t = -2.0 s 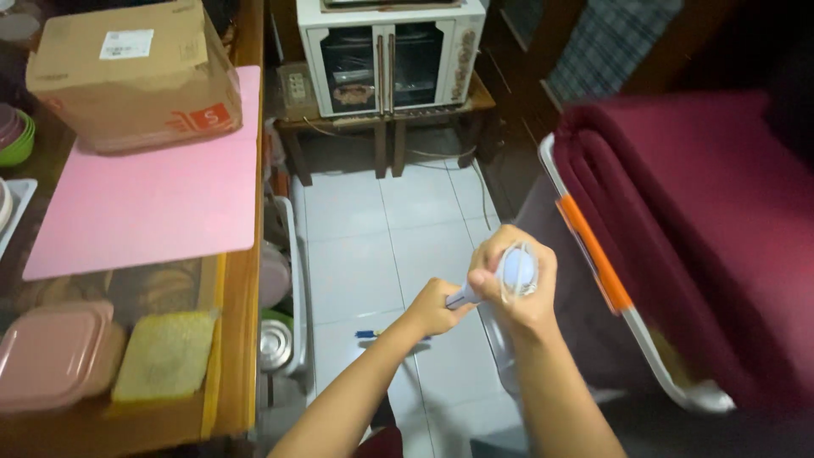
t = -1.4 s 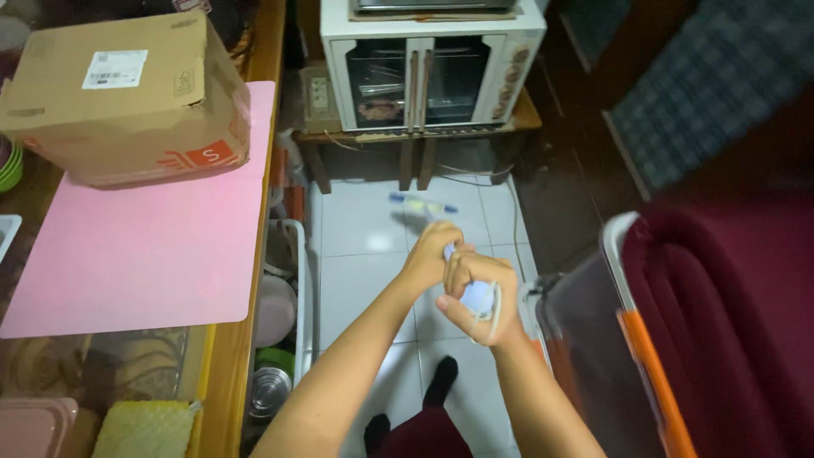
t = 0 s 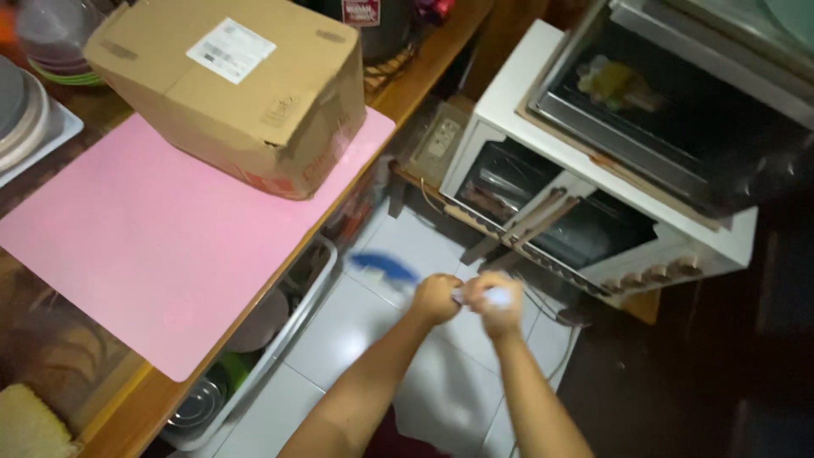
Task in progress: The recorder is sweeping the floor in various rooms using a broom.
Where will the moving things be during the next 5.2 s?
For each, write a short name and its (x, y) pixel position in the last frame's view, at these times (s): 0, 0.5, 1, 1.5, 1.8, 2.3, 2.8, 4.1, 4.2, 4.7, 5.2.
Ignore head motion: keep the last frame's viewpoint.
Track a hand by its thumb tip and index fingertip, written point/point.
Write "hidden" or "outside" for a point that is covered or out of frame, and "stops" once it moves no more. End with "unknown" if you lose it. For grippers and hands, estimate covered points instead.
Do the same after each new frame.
blue-bristled broom with lavender handle: (430, 288) (426, 232) (454, 269) (437, 291) (373, 376) (416, 315) (351, 446) (297, 368) (290, 399) outside outside
left hand: (464, 292)/(459, 294) (460, 232)/(454, 242) (504, 235)/(495, 240) (466, 260)/(460, 256) (404, 318)/(401, 312) (424, 295)/(412, 283) (384, 365)/(374, 366) (320, 329)/(316, 330) (315, 352)/(305, 350) outside/(238, 453) outside
right hand: (471, 293)/(479, 299) (459, 273)/(470, 267) (565, 206)/(563, 207) (478, 253)/(489, 252) (442, 297)/(448, 304) (425, 367)/(425, 357) (424, 372)/(413, 374) (245, 387)/(252, 378) (263, 413)/(269, 407) outside outside

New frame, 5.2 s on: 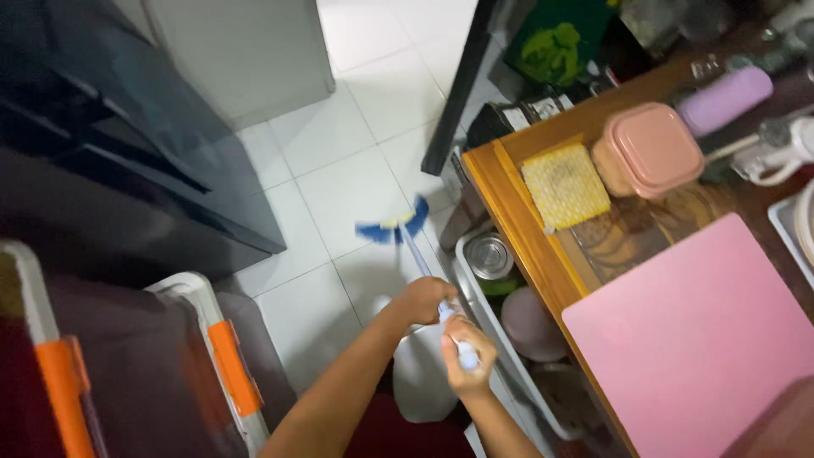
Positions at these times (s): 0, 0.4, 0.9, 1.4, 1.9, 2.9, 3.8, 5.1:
blue-bristled broom with lavender handle: (426, 274) (487, 322) (434, 329) outside outside outside outside outside
left hand: (448, 318)/(453, 306) (500, 327)/(492, 317) (469, 316)/(458, 322) outside outside outside outside (374, 416)/(373, 424)
right hand: (447, 335)/(450, 340) (522, 335)/(526, 338) (482, 400)/(491, 385) outside outside outside outside outside

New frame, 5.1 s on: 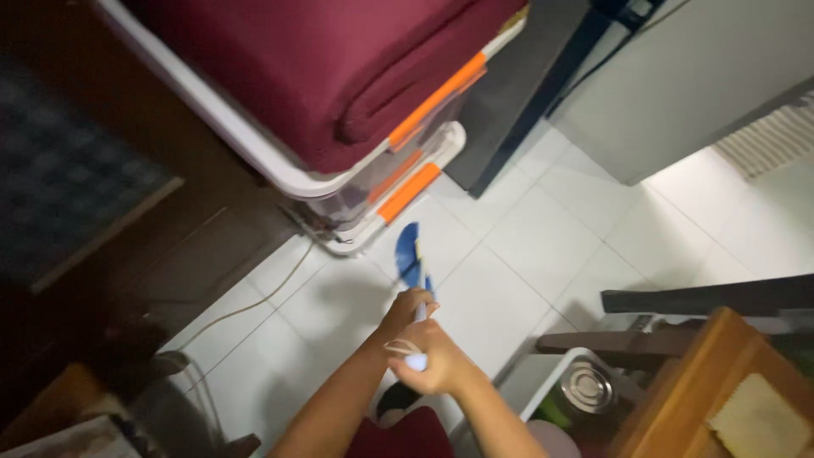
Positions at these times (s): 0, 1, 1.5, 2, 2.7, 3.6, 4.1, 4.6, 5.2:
blue-bristled broom with lavender handle: (420, 303) (483, 230) (582, 173) (575, 176) (641, 203) (622, 185) (646, 162) (732, 123) (773, 109)
left hand: (438, 308)/(427, 310) (486, 252)/(478, 252) (577, 216)/(568, 219) (561, 227)/(560, 223) (622, 262)/(617, 256) (605, 229)/(593, 226) (633, 206)/(632, 201) (718, 177)/(702, 170) (746, 157)/(734, 154)
right hand: (397, 362)/(400, 363) (507, 266)/(512, 280) (602, 186)/(613, 197) (594, 151)/(601, 146) (740, 178)/(738, 190) (733, 172)/(724, 182) (679, 152)/(685, 163) outside outside

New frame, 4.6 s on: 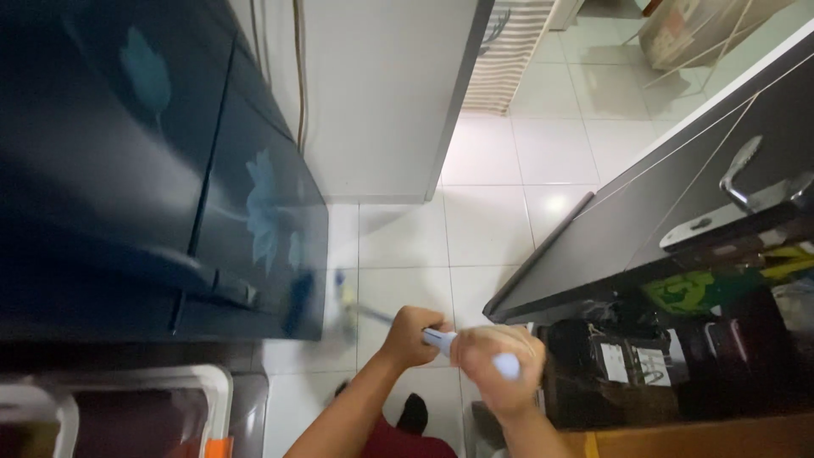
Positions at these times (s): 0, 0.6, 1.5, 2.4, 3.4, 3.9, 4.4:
blue-bristled broom with lavender handle: (401, 326) (437, 220) (467, 181) (506, 213) (512, 208) (462, 174) (496, 147)
black door with silver handle: (693, 197) (693, 197) (693, 197) (809, 197) (646, 101) (610, 60) (583, 44)
left hand: (447, 331)/(429, 335) (462, 248)/(452, 251) (487, 213)/(485, 212) (534, 215)/(541, 219) (532, 205)/(546, 204) (487, 175)/(490, 177) (514, 153)/(523, 133)
right hand: (458, 363)/(467, 367) (452, 250)/(455, 250) (479, 172)/(480, 188) (720, 255)/(812, 276) (634, 183)/(682, 158) (559, 103)/(595, 44) (539, 128)/(510, 141)

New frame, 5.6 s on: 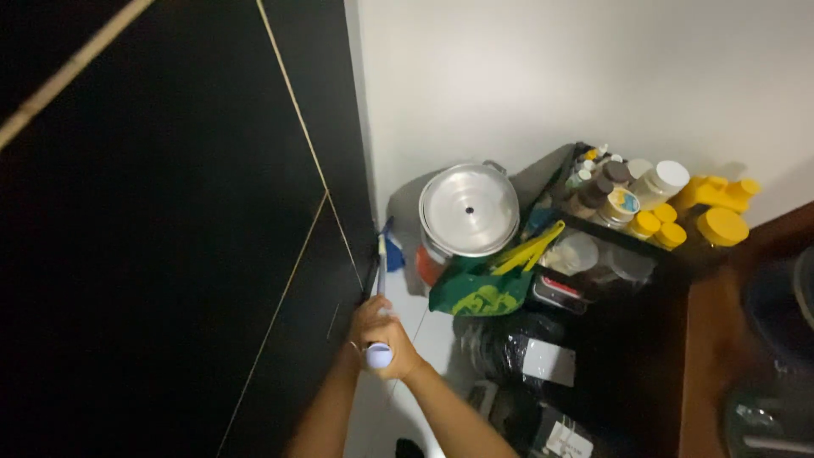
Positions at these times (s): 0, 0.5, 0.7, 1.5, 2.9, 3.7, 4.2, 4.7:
blue-bristled broom with lavender handle: (380, 303) (419, 315) (405, 289) (418, 456) outside outside outside outside
left hand: (398, 318)/(403, 312) (434, 331)/(432, 319) (423, 313)/(422, 300) (469, 447)/(457, 423) outside outside outside outside
right hand: (364, 363)/(372, 354) (431, 352)/(458, 352) (389, 348)/(412, 351) outside outside outside outside outside

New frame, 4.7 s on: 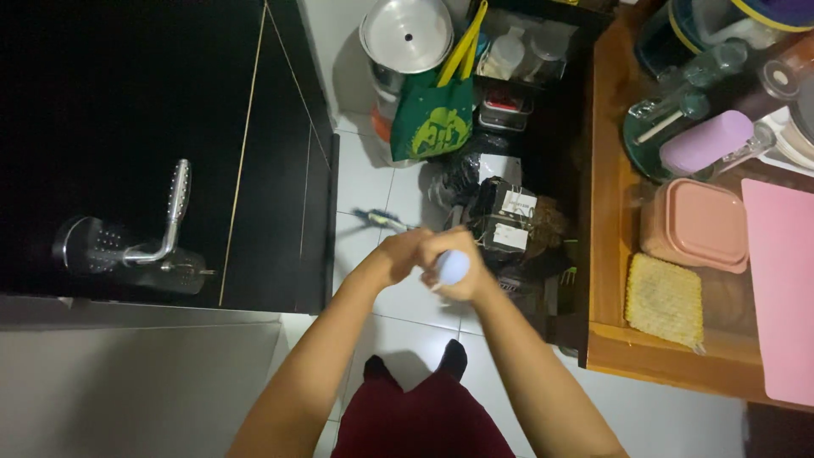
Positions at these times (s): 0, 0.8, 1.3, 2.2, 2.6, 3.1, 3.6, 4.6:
blue-bristled broom with lavender handle: (413, 235) (472, 308) (463, 325) (381, 255) (381, 301) (382, 316) (483, 320) (631, 428)
black door with silver handle: (165, 153) (165, 153) (165, 153) (165, 153) (165, 153) (106, 155) (251, 149) (484, 206)
left hand: (432, 263)/(435, 263) (480, 319)/(491, 311) (457, 332)/(468, 322) (408, 283)/(404, 284) (374, 303)/(380, 280) (126, 251)/(5, 264) (323, 246)/(236, 238) (489, 245)/(491, 172)
right hand: (424, 281)/(442, 269) (481, 336)/(499, 326) (482, 352)/(504, 350) (387, 312)/(402, 302) (387, 310)/(394, 298) (397, 309)/(405, 298) (506, 315)/(514, 307) outside/(650, 445)

